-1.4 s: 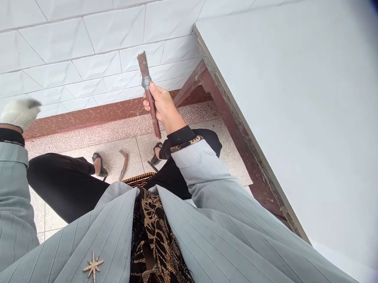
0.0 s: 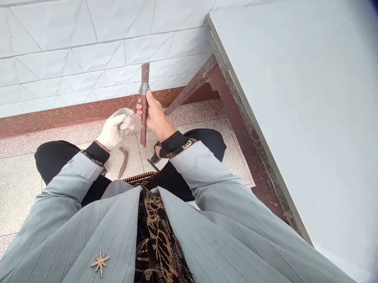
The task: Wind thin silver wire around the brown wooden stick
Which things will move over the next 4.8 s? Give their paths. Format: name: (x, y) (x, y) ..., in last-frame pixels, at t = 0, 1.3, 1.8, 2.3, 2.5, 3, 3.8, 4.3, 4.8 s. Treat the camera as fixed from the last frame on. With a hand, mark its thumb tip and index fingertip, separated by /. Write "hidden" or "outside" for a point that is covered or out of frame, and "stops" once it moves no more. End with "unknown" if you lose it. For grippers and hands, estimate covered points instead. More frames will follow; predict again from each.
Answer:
brown wooden stick with wire coil: (144, 104) (140, 109) (138, 112) (138, 114) (141, 114) (145, 107) stops
thin silver wire: (133, 105) (128, 107) (127, 114) (126, 114) (127, 108) (133, 109) stops
left hand: (129, 113)/(131, 114) (124, 103)/(125, 110) (123, 101)/(124, 107) (126, 101)/(125, 107) (126, 102)/(123, 105) (125, 121)/(130, 117) (133, 116)/(130, 115) (133, 115)/(131, 116) (129, 117)/(128, 118)
right hand: (141, 82)/(141, 97) (129, 90)/(132, 101) (126, 100)/(131, 111) (124, 122)/(127, 114) (125, 115)/(129, 108) (132, 110)/(136, 102) (127, 109)/(132, 103) (130, 100)/(135, 99) (128, 96)/(136, 102)

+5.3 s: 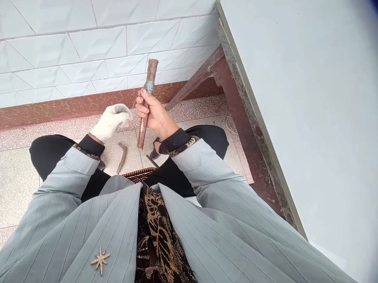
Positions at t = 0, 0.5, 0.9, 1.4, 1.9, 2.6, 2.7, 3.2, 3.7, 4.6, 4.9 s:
brown wooden stick with wire coil: (146, 102) (146, 100) (144, 101) (146, 101) (143, 104) (142, 104) (141, 107) (138, 112) (142, 106) (153, 102) (156, 99)
thin silver wire: (133, 104) (130, 101) (127, 101) (132, 102) (128, 104) (124, 101) (123, 102) (122, 105) (125, 104) (128, 102) (128, 102)
left hand: (130, 117)/(129, 118) (124, 116)/(124, 116) (120, 111)/(121, 111) (123, 105)/(131, 112) (128, 113)/(131, 118) (125, 109)/(124, 111) (125, 108)/(123, 111) (124, 110)/(124, 108) (124, 117)/(125, 113) (96, 94)/(102, 99) (93, 98)/(96, 102)
right hand: (132, 85)/(137, 96) (133, 83)/(136, 97) (127, 99)/(134, 99) (128, 96)/(137, 96) (126, 99)/(134, 101) (125, 103)/(132, 103) (125, 108)/(130, 106) (122, 117)/(131, 111) (128, 106)/(134, 103) (137, 86)/(145, 93) (144, 83)/(147, 91)

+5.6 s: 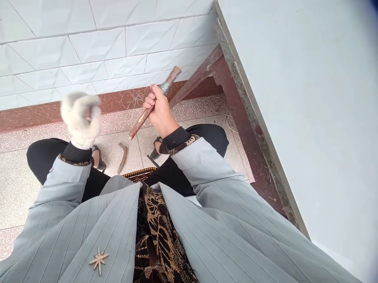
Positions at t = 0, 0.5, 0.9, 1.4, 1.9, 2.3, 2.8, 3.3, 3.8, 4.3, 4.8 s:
brown wooden stick with wire coil: (155, 102) (145, 108) (142, 103) (169, 87) (203, 76) (169, 91) (149, 107) (143, 111) (142, 113) stops
thin silver wire: (131, 100) (129, 105) (128, 102) (142, 99) (159, 91) (141, 102) (129, 99) (123, 110) (122, 113) (126, 121) (126, 121)
left hand: (101, 105)/(99, 98) (129, 110)/(132, 108) (129, 109)/(128, 110) (114, 115)/(115, 114) (88, 118)/(91, 116) (117, 131)/(122, 122) (123, 109)/(125, 107) (107, 97)/(118, 106) (94, 99)/(107, 95) (120, 133)/(120, 135) (115, 132)/(119, 131)
right hand: (152, 81)/(153, 88) (137, 84)/(139, 96) (125, 92)/(133, 99) (154, 72)/(160, 80) (189, 64)/(195, 71) (155, 73)/(158, 80) (130, 99)/(135, 101) (128, 109)/(131, 110) (127, 114)/(128, 114) (131, 118)/(133, 116) (131, 117)/(135, 114)

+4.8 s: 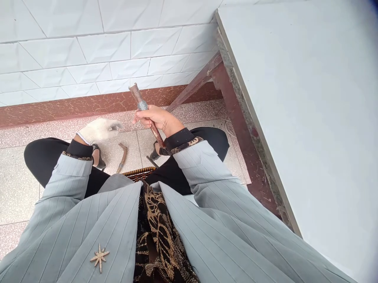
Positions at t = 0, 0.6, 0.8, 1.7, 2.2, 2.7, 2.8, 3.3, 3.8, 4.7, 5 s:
brown wooden stick with wire coil: (147, 114) (146, 118) (148, 112) (154, 109) (145, 115) (146, 115) (145, 114) (142, 118) (146, 114) (146, 117) (147, 114)
thin silver wire: (129, 120) (128, 119) (125, 113) (124, 109) (129, 118) (131, 122) (131, 121) (130, 122) (122, 113) (129, 117) (128, 112)
left hand: (117, 131)/(121, 130) (94, 96)/(115, 102) (93, 98)/(100, 116) (97, 102)/(97, 94) (127, 127)/(131, 120) (130, 132)/(133, 129) (130, 130)/(131, 131) (124, 119)/(126, 120) (103, 109)/(105, 105) (123, 121)/(124, 115) (123, 118)/(124, 118)
right hand: (133, 116)/(137, 114) (134, 123)/(131, 121) (136, 117)/(134, 111) (140, 108)/(138, 105) (132, 122)/(132, 116) (132, 120)/(132, 114) (132, 119)/(133, 114) (133, 127)/(133, 124) (133, 116)/(138, 113) (130, 116)/(137, 115) (132, 113)/(136, 112)

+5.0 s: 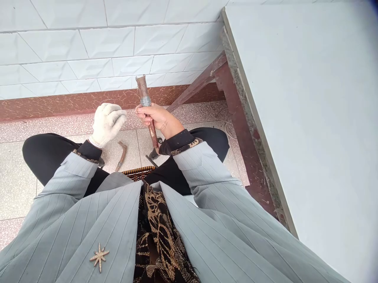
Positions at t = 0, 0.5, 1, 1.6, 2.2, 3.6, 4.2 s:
brown wooden stick with wire coil: (148, 112) (150, 112) (148, 115) (150, 110) (146, 115) (162, 103) (155, 107)
thin silver wire: (129, 110) (131, 110) (132, 110) (132, 110) (132, 115) (135, 102) (126, 106)
left hand: (124, 116)/(125, 116) (125, 113)/(127, 117) (125, 118)/(129, 110) (127, 114)/(128, 117) (128, 127)/(131, 112) (98, 98)/(102, 108) (80, 96)/(88, 102)
right hand: (133, 111)/(138, 110) (136, 110)/(140, 110) (134, 112)/(141, 113) (137, 108)/(140, 108) (135, 117)/(138, 115) (150, 96)/(151, 97) (139, 103)/(142, 103)

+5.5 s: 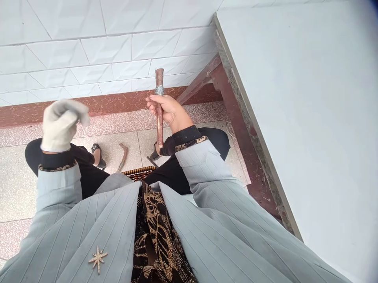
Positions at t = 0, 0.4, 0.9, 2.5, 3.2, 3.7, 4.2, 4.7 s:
brown wooden stick with wire coil: (159, 105) (153, 111) (156, 112) (170, 100) (146, 90) (152, 93) (153, 121) (165, 93)
thin silver wire: (130, 106) (136, 111) (137, 116) (133, 112) (127, 92) (134, 98) (135, 121) (144, 98)
left hand: (85, 113)/(87, 111) (131, 121)/(133, 120) (127, 125)/(132, 124) (98, 118)/(97, 117) (131, 91)/(132, 97) (125, 114)/(127, 117) (128, 116)/(128, 121) (132, 108)/(134, 113)
right hand: (146, 95)/(147, 100) (141, 100)/(140, 104) (145, 97)/(140, 100) (152, 95)/(153, 97) (128, 85)/(129, 88) (141, 89)/(143, 91) (145, 128)/(146, 132) (159, 91)/(153, 99)

